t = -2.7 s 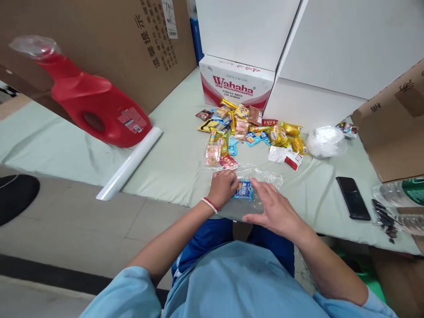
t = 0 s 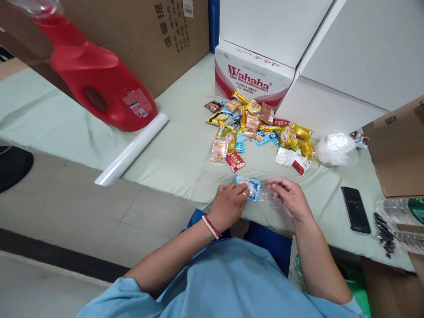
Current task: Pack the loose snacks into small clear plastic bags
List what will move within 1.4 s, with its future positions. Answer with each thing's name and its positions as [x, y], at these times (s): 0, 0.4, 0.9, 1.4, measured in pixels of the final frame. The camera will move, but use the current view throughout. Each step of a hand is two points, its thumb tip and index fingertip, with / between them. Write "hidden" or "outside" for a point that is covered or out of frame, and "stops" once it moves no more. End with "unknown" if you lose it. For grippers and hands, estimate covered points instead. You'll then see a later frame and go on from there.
blue cracker packet: [247, 187] [249, 188] [245, 185] [258, 188]
clear plastic film sheet: [258, 191] [259, 192] [247, 186] [262, 189]
left hand: [247, 198]/[250, 195] [252, 200]/[255, 196] [242, 196]/[250, 193] [258, 204]/[262, 198]
right hand: [268, 185]/[263, 182] [269, 194]/[271, 196] [254, 188]/[246, 184] [270, 192]/[264, 185]

